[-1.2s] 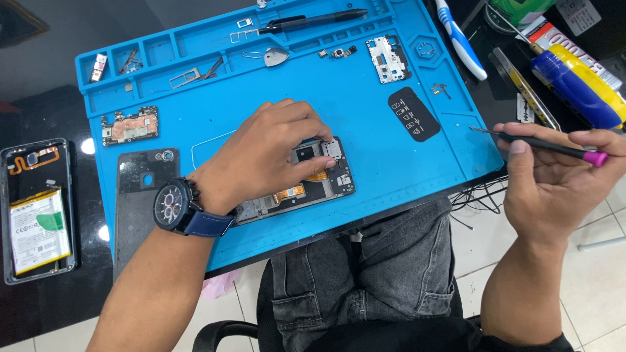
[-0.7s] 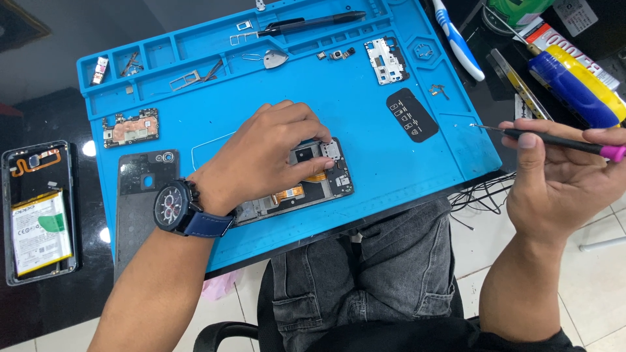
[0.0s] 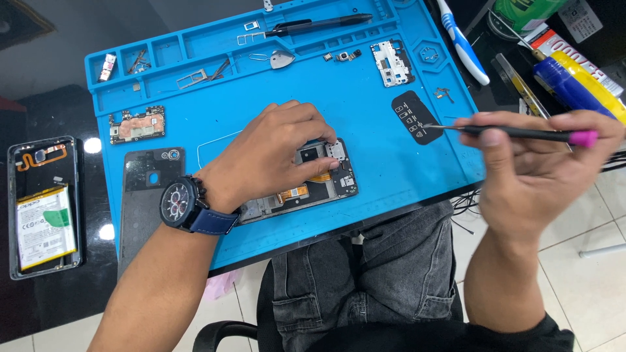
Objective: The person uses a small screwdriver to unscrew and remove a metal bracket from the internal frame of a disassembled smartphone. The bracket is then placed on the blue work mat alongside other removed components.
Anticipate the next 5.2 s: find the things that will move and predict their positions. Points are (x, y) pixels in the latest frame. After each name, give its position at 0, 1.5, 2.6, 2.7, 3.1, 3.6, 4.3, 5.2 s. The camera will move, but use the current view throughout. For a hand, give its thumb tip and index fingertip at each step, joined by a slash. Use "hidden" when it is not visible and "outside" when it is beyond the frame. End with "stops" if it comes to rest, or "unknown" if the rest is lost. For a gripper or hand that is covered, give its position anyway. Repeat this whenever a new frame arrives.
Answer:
black precision screwdriver with magenta cap: (518, 132) (381, 112) (381, 115) (379, 115) (380, 116) (382, 115) (378, 117) (324, 111)
left hand: (335, 168)/(335, 146) (320, 152)/(331, 137) (320, 152)/(330, 139) (321, 152)/(330, 138) (317, 152)/(323, 146) (316, 148)/(322, 151) (314, 150)/(320, 148) (314, 153)/(308, 144)
right hand: (491, 122)/(548, 125) (363, 121)/(399, 91) (364, 124)/(398, 100) (363, 125)/(397, 101) (363, 126)/(397, 102) (364, 124)/(400, 102) (360, 127)/(394, 106) (315, 138)/(316, 82)

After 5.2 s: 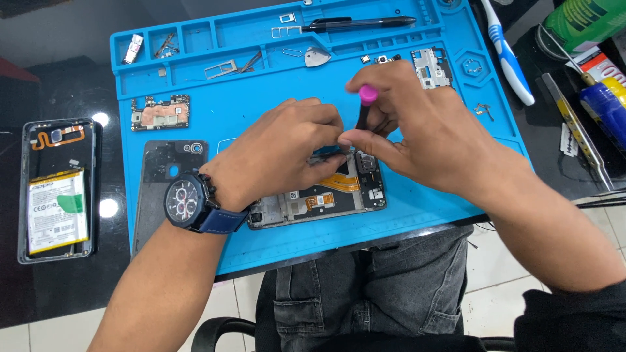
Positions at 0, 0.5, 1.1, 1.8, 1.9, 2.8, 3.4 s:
left hand: (343, 159)/(336, 148) (341, 159)/(344, 152) (341, 158)/(346, 155) (339, 156)/(347, 152) (341, 159)/(342, 152) (343, 159)/(344, 149) (348, 157)/(351, 150)
right hand: (348, 145)/(359, 87) (357, 134)/(371, 81) (357, 127)/(381, 81) (356, 128)/(380, 82) (360, 129)/(378, 89) (361, 131)/(375, 77) (359, 124)/(362, 76)

